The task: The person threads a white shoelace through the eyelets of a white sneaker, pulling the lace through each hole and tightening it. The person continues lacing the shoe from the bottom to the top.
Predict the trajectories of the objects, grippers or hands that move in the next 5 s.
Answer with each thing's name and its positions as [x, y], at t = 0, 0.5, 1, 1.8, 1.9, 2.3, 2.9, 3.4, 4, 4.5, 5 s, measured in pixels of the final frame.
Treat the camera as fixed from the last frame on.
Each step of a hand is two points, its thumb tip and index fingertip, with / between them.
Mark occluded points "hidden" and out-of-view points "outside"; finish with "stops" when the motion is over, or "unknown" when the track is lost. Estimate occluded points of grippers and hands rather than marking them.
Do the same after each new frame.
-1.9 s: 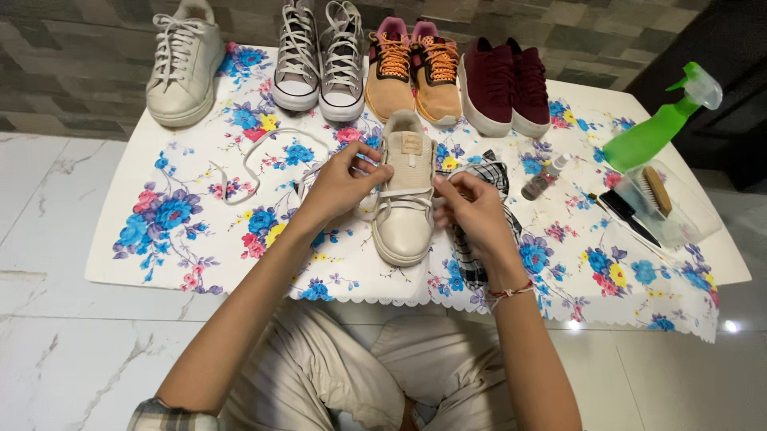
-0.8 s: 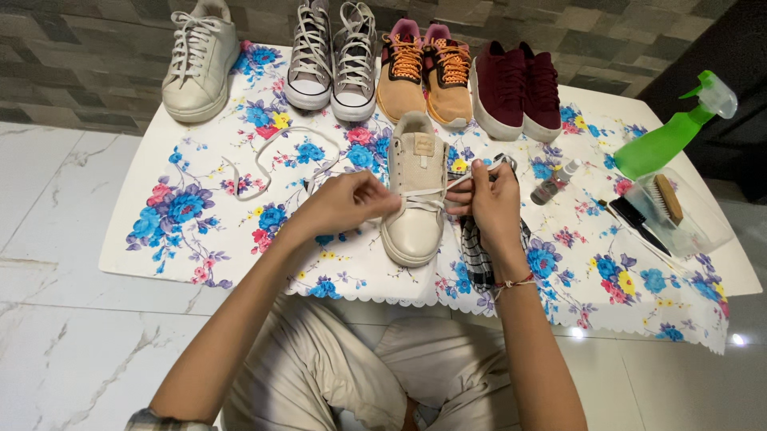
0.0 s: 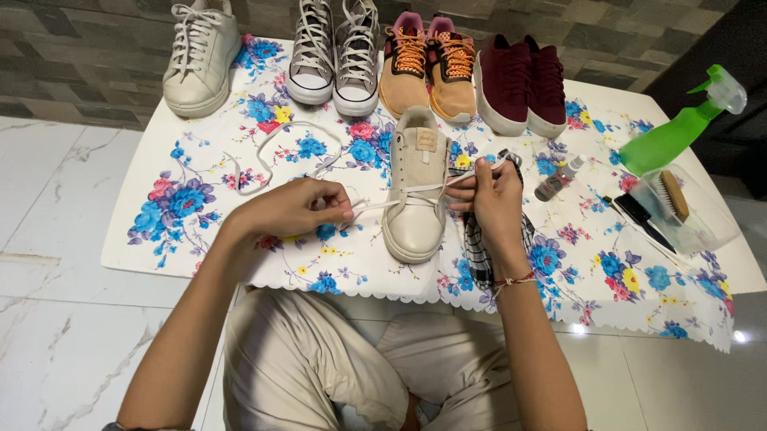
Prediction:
white shoelace: [410, 192] [409, 191] [408, 192] [414, 188] [413, 188] [416, 196] [421, 181] [404, 166] [391, 162] [384, 195] [381, 155]
left hand: [351, 215]/[343, 224] [340, 215]/[332, 223] [351, 215]/[342, 219] [398, 182]/[388, 180] [396, 178]/[386, 176] [457, 163]/[447, 157] [427, 156]/[430, 149] [369, 130]/[367, 117] [298, 106]/[298, 102] [357, 131]/[353, 117] [292, 89]/[285, 72]
right hand: [484, 160]/[482, 172] [485, 160]/[483, 171] [484, 159]/[483, 171] [494, 163]/[474, 160] [495, 161]/[477, 152] [432, 173]/[426, 175] [431, 190]/[437, 173] [437, 189]/[453, 175] [435, 192]/[449, 173] [481, 174]/[450, 174] [482, 174]/[448, 174]

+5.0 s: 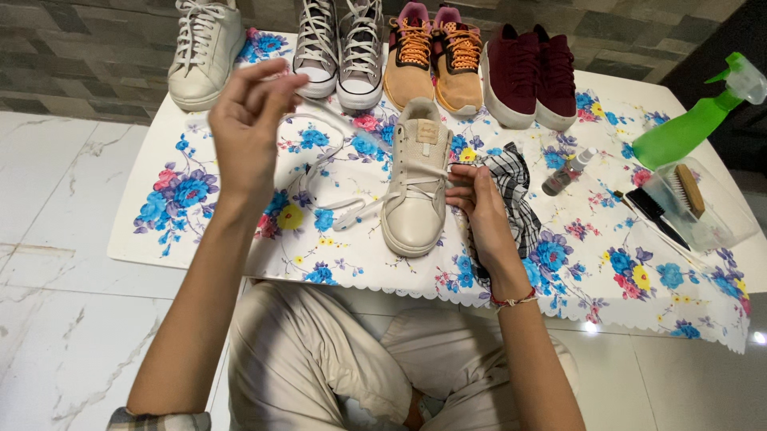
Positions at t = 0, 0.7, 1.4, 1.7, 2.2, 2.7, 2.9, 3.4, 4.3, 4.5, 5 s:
white shoelace: [381, 148] [375, 151] [415, 189] [414, 189] [411, 185] [407, 183] [405, 184] [401, 185] [405, 173] [397, 166] [376, 159]
left hand: [290, 81]/[284, 64] [257, 102]/[257, 93] [430, 157]/[432, 142] [399, 147]/[398, 133] [414, 178]/[397, 173] [393, 171]/[395, 168] [391, 174]/[396, 169] [392, 177]/[395, 167] [386, 162]/[390, 162] [356, 164]/[363, 164] [279, 142]/[284, 144]
right hand: [486, 168]/[452, 168] [480, 169]/[452, 169] [437, 164]/[435, 152] [423, 171]/[425, 163] [420, 169]/[419, 163] [424, 168]/[423, 161] [416, 168]/[416, 162] [411, 169]/[413, 165] [449, 150]/[442, 141] [467, 163]/[456, 154] [401, 222]/[450, 159]

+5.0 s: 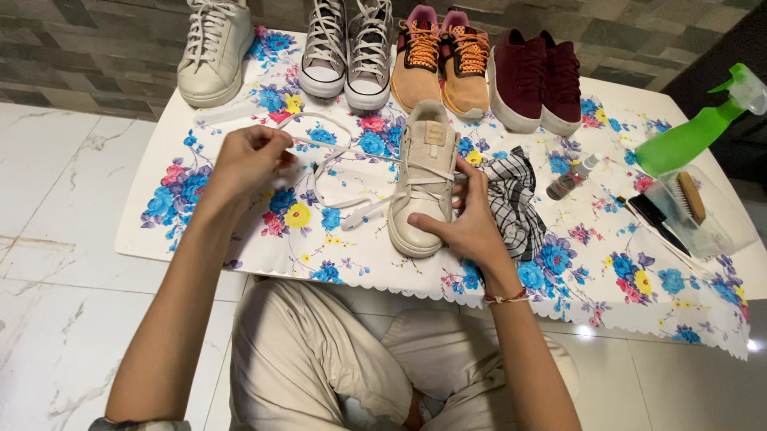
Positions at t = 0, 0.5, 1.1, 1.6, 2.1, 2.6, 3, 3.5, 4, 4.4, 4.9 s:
white shoelace: [383, 158] [373, 158] [370, 188] [364, 189] [390, 192] [379, 183] [348, 177] [346, 193] [370, 201] [369, 183] [356, 181]
left hand: [288, 139]/[292, 142] [261, 136]/[265, 135] [332, 177]/[328, 173] [348, 187]/[346, 203] [384, 171]/[386, 191] [348, 160]/[352, 177] [226, 101]/[250, 130] [295, 145]/[318, 150] [361, 202]/[365, 206] [285, 156]/[292, 155] [122, 99]/[128, 66]
right hand: [408, 222]/[457, 160] [417, 221]/[446, 179] [419, 216]/[447, 182] [415, 215]/[453, 174] [398, 225]/[449, 183] [400, 226]/[448, 190] [399, 226]/[449, 192] [418, 206]/[469, 168] [385, 208]/[391, 209] [423, 208]/[429, 208] [426, 219]/[428, 216]

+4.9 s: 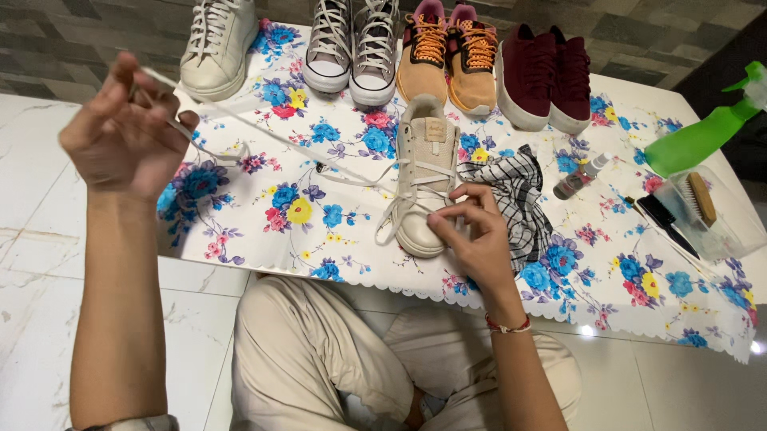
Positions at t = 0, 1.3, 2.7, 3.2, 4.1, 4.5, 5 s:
white shoelace: [360, 178] [400, 204] [414, 192] [426, 186] [437, 176] [442, 180] [442, 187]
left hand: [122, 92]/[128, 58] [401, 177]/[407, 177] [393, 213]/[401, 211] [416, 218]/[412, 214] [430, 173]/[430, 159] [436, 181]/[437, 174] [440, 190]/[438, 184]
right hand: [430, 218]/[432, 214] [419, 214]/[428, 193] [459, 202]/[452, 199] [464, 203]/[455, 197] [472, 174]/[461, 166] [437, 194]/[458, 177] [448, 189]/[455, 183]

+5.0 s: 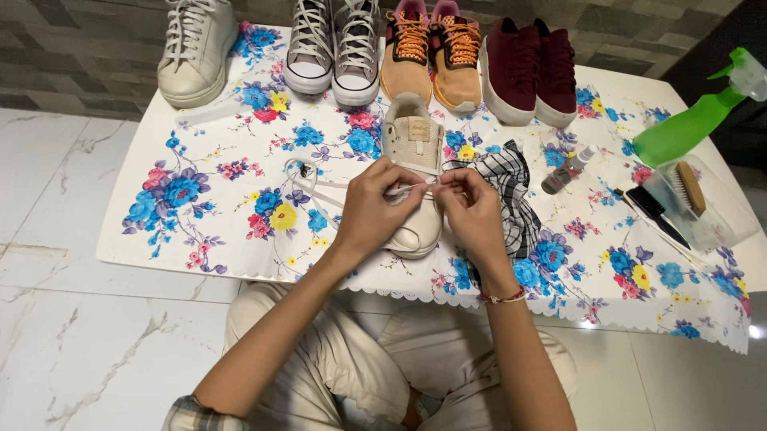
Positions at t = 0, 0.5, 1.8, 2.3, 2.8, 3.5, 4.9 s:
left hand: [425, 189]/[422, 183] [432, 189]/[426, 189] [431, 188]/[426, 191] [431, 185]/[427, 189] [426, 196]/[418, 167] [404, 218]/[362, 156] [401, 212]/[366, 154]
right hand: [434, 187]/[441, 181] [441, 188]/[441, 179] [450, 187]/[441, 180] [438, 190]/[440, 175] [449, 184]/[446, 179] [575, 163]/[573, 165] [567, 166]/[572, 155]

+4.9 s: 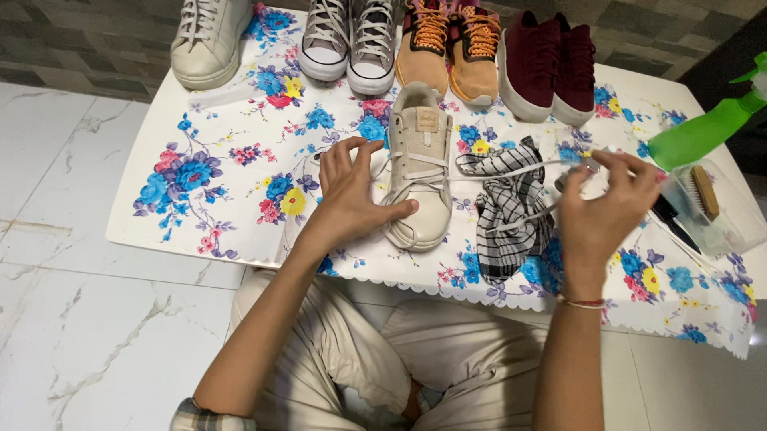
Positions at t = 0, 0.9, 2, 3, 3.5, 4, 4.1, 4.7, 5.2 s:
white shoelace: [455, 177] [450, 176] [444, 179] [451, 180] [468, 174] [472, 176] [480, 177] [448, 178] [450, 184]
left hand: [415, 206]/[382, 146] [424, 172]/[390, 152] [407, 179]/[391, 178] [416, 158]/[401, 154] [404, 155]/[387, 169] [401, 156]/[394, 169] [408, 155]/[396, 149] [388, 166]/[393, 144] [421, 172]/[424, 168]
right hand: [586, 167]/[592, 156] [513, 162]/[513, 160] [482, 190]/[474, 168] [515, 160]/[511, 159] [591, 151]/[589, 153] [582, 149]/[583, 151] [558, 154]/[554, 153] [484, 172]/[475, 165] [467, 190]/[466, 187]

